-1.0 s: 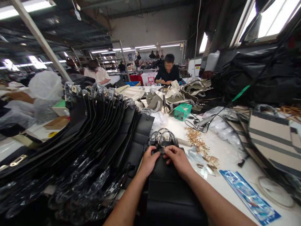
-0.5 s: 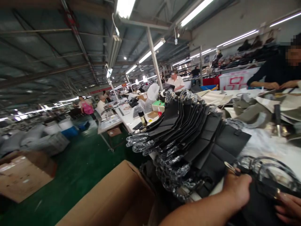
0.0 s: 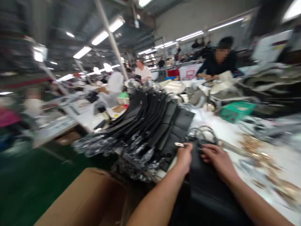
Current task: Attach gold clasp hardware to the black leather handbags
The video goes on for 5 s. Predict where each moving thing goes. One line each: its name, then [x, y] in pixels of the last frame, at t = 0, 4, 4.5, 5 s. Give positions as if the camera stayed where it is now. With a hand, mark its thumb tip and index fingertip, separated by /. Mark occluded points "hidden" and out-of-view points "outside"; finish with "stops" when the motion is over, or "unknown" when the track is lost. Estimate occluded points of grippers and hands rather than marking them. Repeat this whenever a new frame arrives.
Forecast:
black leather handbag panel: [209, 188] hidden [220, 188] [223, 187]

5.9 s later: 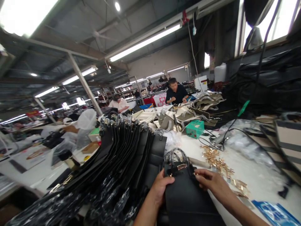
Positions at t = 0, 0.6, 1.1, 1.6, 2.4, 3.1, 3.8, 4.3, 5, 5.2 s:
black leather handbag panel: [188, 200] [190, 194] [195, 192] [203, 217] outside [199, 220] [201, 216] [201, 219] [204, 225] [204, 225]
small gold clasp: [194, 174] [190, 165] [193, 163] [201, 172] [202, 180] [203, 180] [202, 177] [199, 179] [200, 181] [199, 182]
left hand: [175, 180]/[174, 168] [171, 157]/[179, 164] [189, 177]/[194, 173] [182, 179]/[188, 172] [181, 180]/[185, 179] [180, 180]/[182, 179] [181, 179]/[184, 179] [182, 180]/[183, 179] [183, 180]/[185, 179] [183, 181]/[186, 179]
right hand: [196, 175]/[193, 173] [192, 167]/[189, 170] [195, 165]/[192, 166] [200, 169]/[201, 174] [203, 183]/[200, 181] [204, 177]/[204, 176] [203, 179]/[201, 179] [201, 182]/[196, 179] [202, 183]/[197, 182] [202, 185]/[197, 183]

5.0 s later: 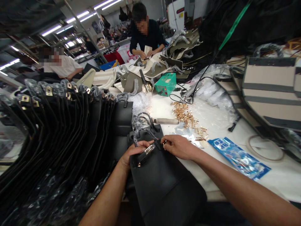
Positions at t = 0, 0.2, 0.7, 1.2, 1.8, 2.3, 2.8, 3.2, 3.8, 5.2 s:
black leather handbag panel: [165, 183] [163, 184] [155, 197] [148, 209] hidden hidden hidden hidden hidden [144, 207]
small gold clasp: [165, 144] [164, 145] [163, 145] [167, 153] [177, 174] [190, 195] [189, 201] hidden hidden hidden
left hand: [146, 150]/[149, 148] [146, 150]/[150, 148] [145, 151]/[151, 145] [141, 154]/[148, 148] [138, 211]/[159, 165] outside/[174, 198] outside/[172, 201] outside/[173, 215] [121, 159]/[147, 157] [136, 150]/[134, 146]
right hand: [166, 146]/[162, 145] [166, 147]/[162, 146] [164, 148]/[162, 149] [162, 148]/[159, 137] [178, 194]/[173, 172] [192, 204]/[193, 201] [191, 208]/[191, 212] [186, 225]/[182, 189] [164, 195]/[157, 178] [184, 128]/[184, 127]

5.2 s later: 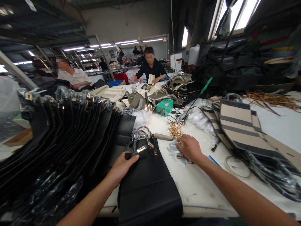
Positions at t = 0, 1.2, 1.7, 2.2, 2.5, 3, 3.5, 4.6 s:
black leather handbag panel: [148, 183] [134, 172] [151, 168] [151, 168] [151, 168] [151, 168] [151, 168] [153, 175]
small gold clasp: hidden [146, 160] [146, 159] [146, 158] [146, 158] [147, 158] [148, 153] [150, 154]
left hand: [137, 155]/[133, 154] [148, 163]/[149, 162] [147, 163]/[150, 162] [147, 162]/[149, 160] [145, 159]/[148, 155] [148, 160]/[151, 157] [147, 156]/[147, 153] [143, 147]/[137, 144]

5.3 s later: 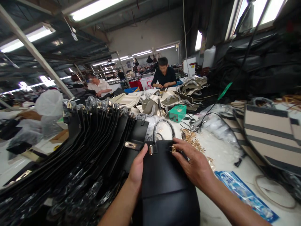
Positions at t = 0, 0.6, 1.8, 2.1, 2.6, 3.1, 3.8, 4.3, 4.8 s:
black leather handbag panel: [167, 187] hidden hidden hidden hidden hidden hidden hidden outside
small gold clasp: [173, 149] [179, 163] [182, 166] [180, 165] [182, 168] [184, 172] hidden hidden [172, 177]
left hand: [149, 145]/[163, 146] [148, 165]/[167, 161] [158, 166]/[176, 163] [158, 165]/[175, 162] [161, 169]/[175, 163] [161, 171]/[177, 165] [165, 174]/[177, 169] [161, 175]/[169, 169] [154, 173]/[159, 166]
right hand: [176, 153]/[172, 149] [183, 169]/[177, 165] [189, 170]/[183, 169] [185, 169]/[182, 170] [184, 175]/[180, 171] [183, 176]/[182, 174] [185, 180]/[180, 174] [181, 182]/[177, 183] [177, 178]/[175, 182]

